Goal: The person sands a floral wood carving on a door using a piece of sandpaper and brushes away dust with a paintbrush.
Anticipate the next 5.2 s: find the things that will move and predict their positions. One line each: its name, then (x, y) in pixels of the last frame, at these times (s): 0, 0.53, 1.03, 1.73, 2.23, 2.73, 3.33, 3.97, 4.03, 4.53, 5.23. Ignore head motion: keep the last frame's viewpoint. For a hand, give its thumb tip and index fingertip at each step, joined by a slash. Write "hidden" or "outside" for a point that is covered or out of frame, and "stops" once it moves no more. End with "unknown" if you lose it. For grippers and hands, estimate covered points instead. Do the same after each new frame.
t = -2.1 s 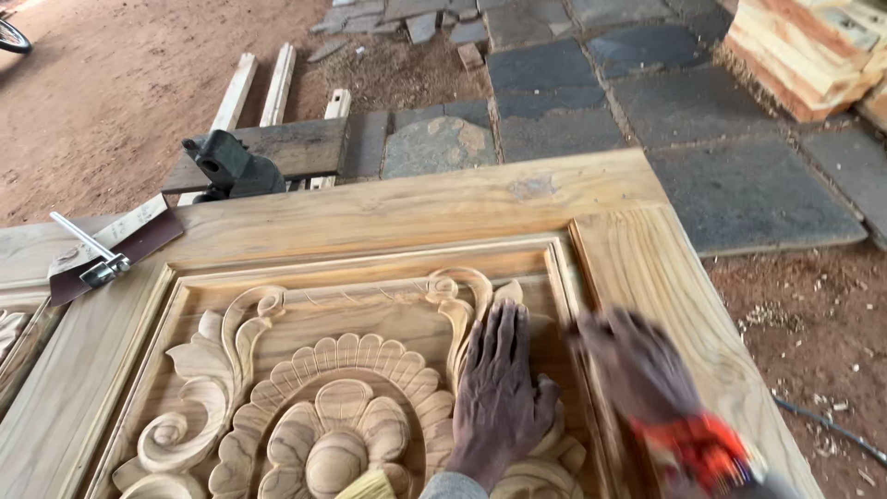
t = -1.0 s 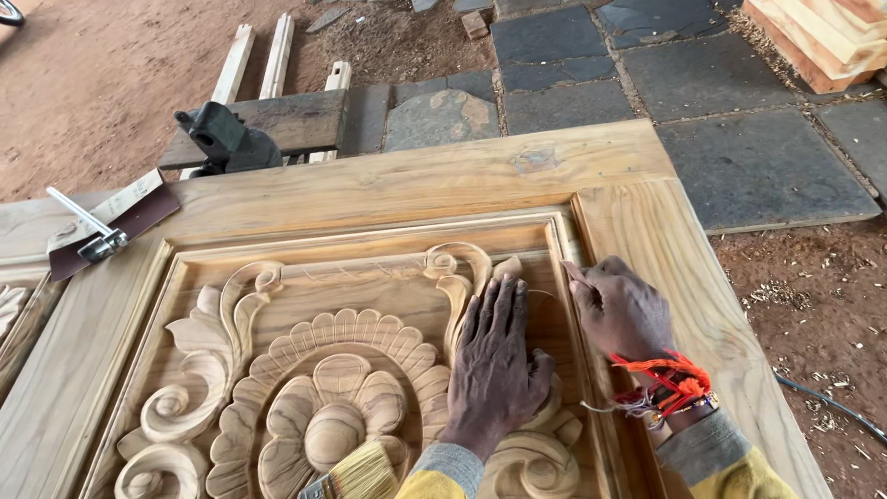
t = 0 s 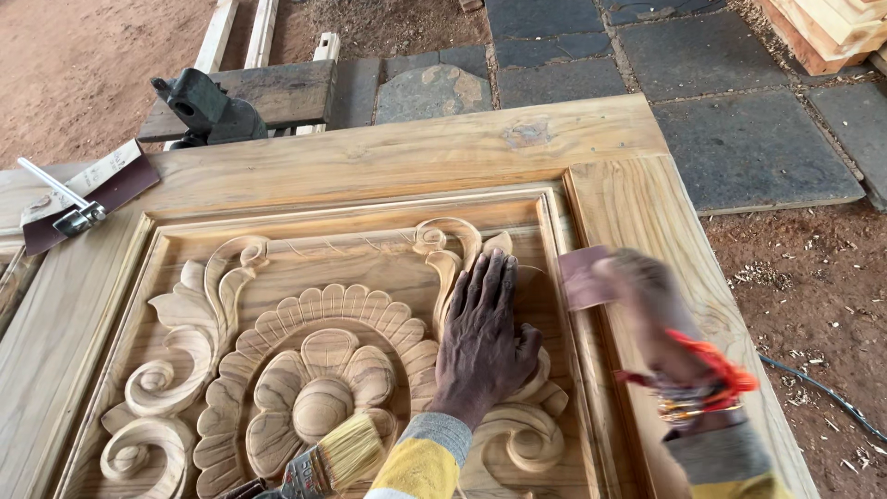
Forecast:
small maroon sandpaper piece: (583, 277) (594, 285) (606, 253) (551, 281) (586, 294) (590, 289) (590, 285) (596, 292) (585, 262) (567, 228) hidden
left hand: (528, 325)/(504, 257) (525, 326)/(507, 257) (522, 324)/(508, 256) (522, 324)/(504, 257) (524, 320)/(505, 252) (528, 317)/(508, 247) (526, 311)/(507, 241) (526, 311)/(501, 239) (528, 315)/(503, 242) (525, 319)/(502, 248) (543, 327)/(530, 263)
right hand: (597, 267)/(592, 277) (610, 272)/(606, 246) (614, 258)/(627, 253) (550, 292)/(565, 287) (581, 276)/(589, 279) (588, 279)/(606, 275) (583, 275)/(588, 273) (593, 287)/(604, 300) (583, 251)/(591, 267) (568, 222)/(576, 246) (555, 258)/(564, 269)

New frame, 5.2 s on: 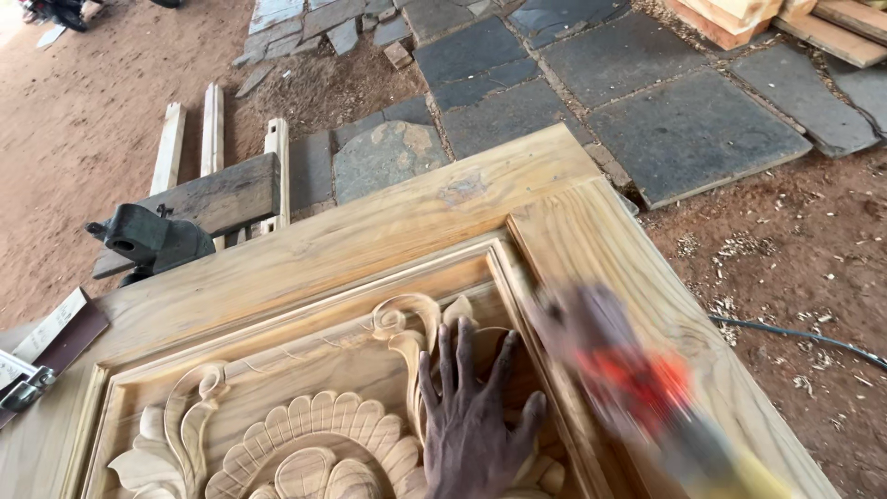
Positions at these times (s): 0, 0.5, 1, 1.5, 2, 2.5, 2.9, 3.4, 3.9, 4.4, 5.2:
small maroon sandpaper piece: hidden hidden hidden hidden hidden (538, 297) (565, 361) (607, 463) outside hidden hidden
left hand: (539, 398)/(506, 330) (535, 405)/(505, 336) (534, 405)/(505, 336) (542, 403)/(510, 331) (543, 402)/(516, 331) (547, 401)/(515, 328) (559, 427)/(514, 324) (567, 454)/(516, 335) (570, 449)/(521, 335) outside/(534, 383) outside/(577, 455)
right hand: (533, 313)/(545, 321) (524, 310)/(534, 319) (525, 310)/(541, 324) (531, 295)/(546, 309) (529, 281)/(551, 298) (536, 313)/(558, 325) (574, 414)/(593, 411) outside outside outside outside

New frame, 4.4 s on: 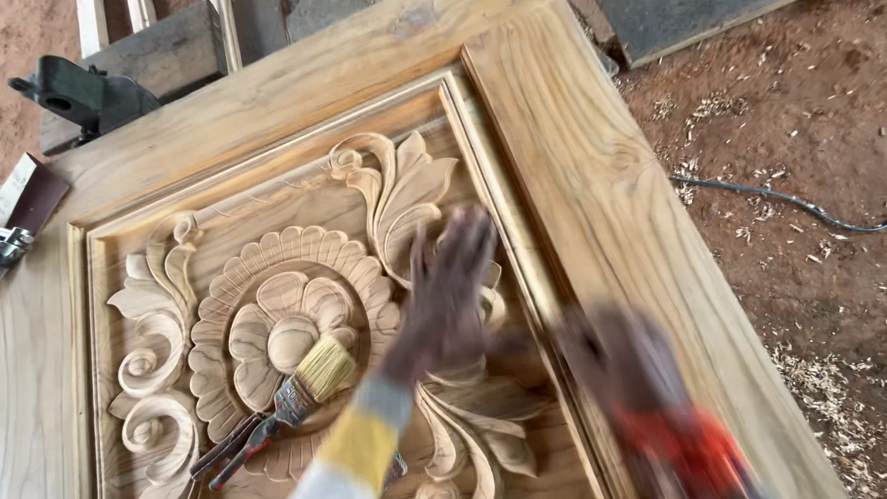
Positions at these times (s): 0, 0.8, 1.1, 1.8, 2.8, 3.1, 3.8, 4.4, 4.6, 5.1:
small maroon sandpaper piece: hidden hidden hidden hidden outside hidden hidden hidden (614, 431) hidden
left hand: (527, 330)/(487, 220) (575, 426)/(520, 277) (585, 474)/(524, 314) (552, 413)/(533, 332) (595, 493)/(531, 345) (588, 480)/(534, 346) (598, 496)/(538, 350) (558, 448)/(537, 344) (567, 448)/(539, 344) (598, 493)/(535, 347)
right hand: (560, 332)/(566, 326) (591, 390)/(600, 383) (584, 389)/(592, 376) (602, 415)/(611, 421) (622, 473)/(633, 470) (602, 424)/(612, 426) (581, 374)/(592, 375) (625, 469)/(634, 462) (616, 445)/(628, 443) (547, 291)/(559, 301)

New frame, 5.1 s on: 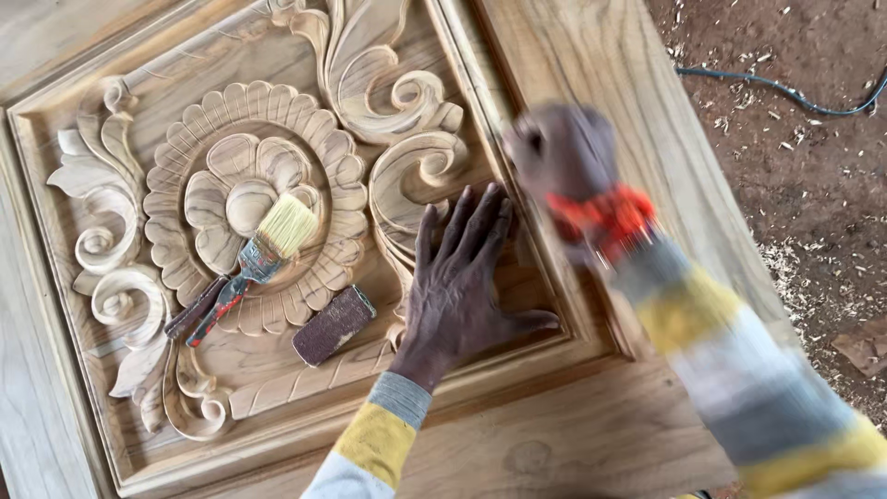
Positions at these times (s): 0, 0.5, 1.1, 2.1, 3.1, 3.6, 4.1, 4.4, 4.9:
small maroon sandpaper piece: hidden hidden hidden hidden (589, 311) (602, 310) (581, 263) (582, 251) (583, 188)
left hand: (557, 323)/(502, 193) (557, 317)/(505, 194) (568, 295)/(506, 188) (505, 231)/(514, 175) (577, 321)/(514, 189) (584, 321)/(510, 179) (572, 307)/(518, 181) (571, 305)/(517, 180) (561, 305)/(515, 189)
right hand: (518, 139)/(530, 149) (538, 192)/(558, 196) (582, 279)/(583, 274) (601, 298)/(599, 292) (592, 343)/(597, 300) (608, 339)/(596, 299) (612, 305)/(590, 271) (609, 295)/(588, 264) (605, 216)/(597, 186)

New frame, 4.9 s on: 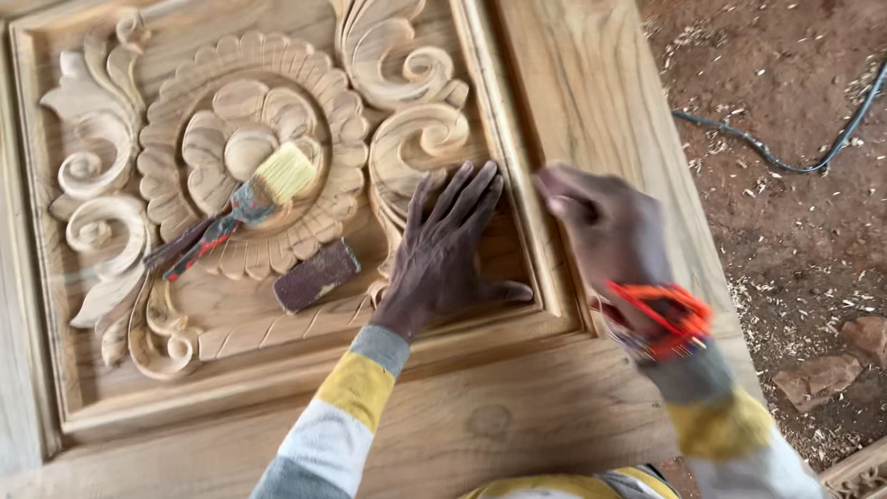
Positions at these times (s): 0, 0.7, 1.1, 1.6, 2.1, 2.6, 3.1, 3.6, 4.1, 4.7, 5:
small maroon sandpaper piece: (550, 183) (552, 285) (536, 208) (536, 237) (529, 220) (540, 185) (537, 252) (535, 252) (548, 293) hidden hidden
left hand: (517, 288)/(493, 178) (522, 289)/(495, 177) (502, 269)/(498, 171) (521, 291)/(493, 172) (510, 281)/(492, 174) (522, 294)/(492, 171) (519, 286)/(494, 173) (523, 292)/(489, 172) (519, 282)/(493, 167) (525, 304)/(491, 169) (511, 280)/(479, 160)
right hand: (565, 209)/(562, 183) (551, 313)/(550, 274) (548, 248)/(536, 219) (537, 255)/(534, 231) (531, 245)/(529, 219) (540, 208)/(547, 162) (537, 262)/(542, 224) (544, 282)/(537, 257) (550, 301)/(540, 271) (546, 265)/(527, 234) (539, 234)/(527, 194)

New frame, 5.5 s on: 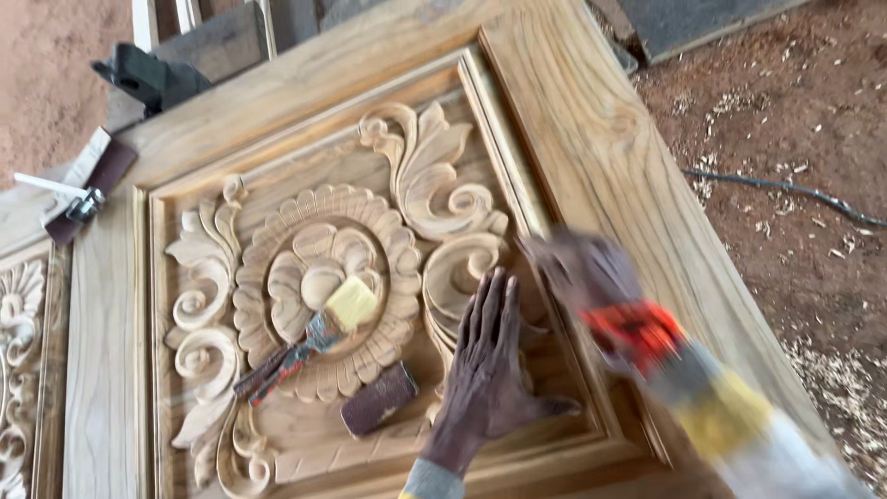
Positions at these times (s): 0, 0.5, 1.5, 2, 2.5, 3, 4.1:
small maroon sandpaper piece: hidden (516, 192) (580, 306) (524, 179) (473, 62) (517, 117) (553, 60)
left hand: (580, 409)/(505, 274) (546, 346)/(479, 226) (538, 328)/(484, 233) (552, 334)/(483, 233) (525, 315)/(488, 241) (557, 322)/(496, 230) (529, 248)/(510, 180)
right hand: (547, 267)/(537, 246) (526, 208)/(519, 201) (574, 256)/(566, 238) (512, 165)/(512, 151) (466, 62)/(475, 63) (509, 109)/(532, 121) (540, 52)/(553, 57)

